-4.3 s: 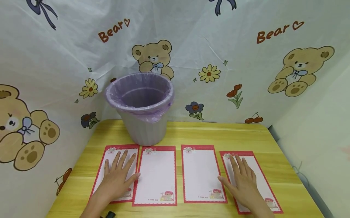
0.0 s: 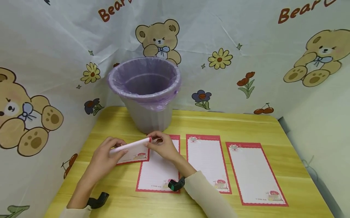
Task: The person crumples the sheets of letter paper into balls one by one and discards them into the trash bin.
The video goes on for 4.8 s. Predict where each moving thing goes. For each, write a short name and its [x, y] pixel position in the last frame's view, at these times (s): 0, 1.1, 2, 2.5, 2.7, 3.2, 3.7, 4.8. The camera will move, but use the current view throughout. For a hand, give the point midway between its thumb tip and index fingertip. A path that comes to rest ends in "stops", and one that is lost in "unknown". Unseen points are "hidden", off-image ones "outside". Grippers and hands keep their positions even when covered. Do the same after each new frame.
red-bordered white letter paper: [132, 151] [168, 140] [182, 136] [180, 138] [181, 140] [181, 139] [179, 143] [181, 143]
left hand: [128, 149] [164, 136] [169, 130] [172, 130] [172, 130] [172, 132] [165, 131] unknown
right hand: [148, 142] [189, 132] [205, 127] [204, 129] [202, 131] [201, 132] [199, 135] [188, 135]

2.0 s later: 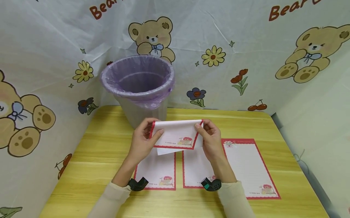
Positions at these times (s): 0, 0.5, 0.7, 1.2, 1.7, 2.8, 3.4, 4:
red-bordered white letter paper: [176, 133] [175, 135] [175, 137] [176, 137] [174, 140] [176, 141] [174, 137] [176, 140]
right hand: [200, 124] [198, 126] [197, 128] [196, 130] [193, 132] [182, 132] [180, 130] [178, 134]

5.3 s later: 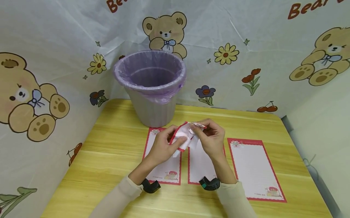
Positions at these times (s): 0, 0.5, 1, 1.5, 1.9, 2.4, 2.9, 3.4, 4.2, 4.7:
right hand: [197, 127] [200, 130] [194, 131] [196, 128] [195, 130] [193, 129] [192, 136] [195, 134] [201, 127] [201, 127]

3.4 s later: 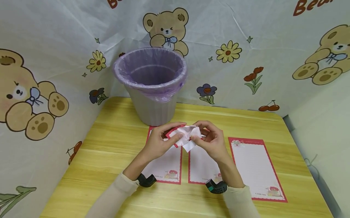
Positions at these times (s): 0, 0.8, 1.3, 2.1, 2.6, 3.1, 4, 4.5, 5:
red-bordered white letter paper: [185, 136] [190, 129] [190, 129] [192, 126] [193, 127] [191, 127] [183, 134] [188, 136] [190, 135]
right hand: [196, 133] [203, 127] [202, 127] [206, 126] [203, 127] [201, 129] [194, 138] [194, 142] [198, 135]

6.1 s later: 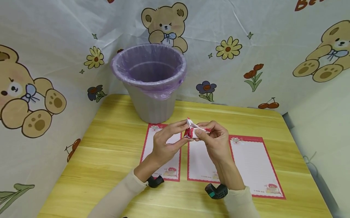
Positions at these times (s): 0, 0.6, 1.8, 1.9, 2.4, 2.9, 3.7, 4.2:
left hand: [192, 134] [191, 137] [192, 134] [192, 135] [182, 130] [185, 131] [187, 135] [186, 136]
right hand: [201, 132] [199, 135] [199, 129] [198, 129] [190, 129] [193, 131] [193, 134] [191, 137]

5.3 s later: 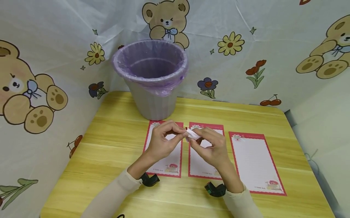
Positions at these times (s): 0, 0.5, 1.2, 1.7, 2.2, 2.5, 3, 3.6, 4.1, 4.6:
red-bordered white letter paper: [191, 134] [190, 131] [180, 118] [173, 115] [166, 112] [163, 109] [158, 103] [150, 93] [144, 78] [143, 69]
left hand: [188, 136] [185, 133] [174, 121] [166, 118] [161, 115] [157, 112] [151, 106] [142, 95] [137, 80] [137, 71]
right hand: [192, 137] [190, 134] [186, 122] [186, 114] [188, 103] [188, 97] [190, 88] [191, 75] [186, 69] [185, 66]

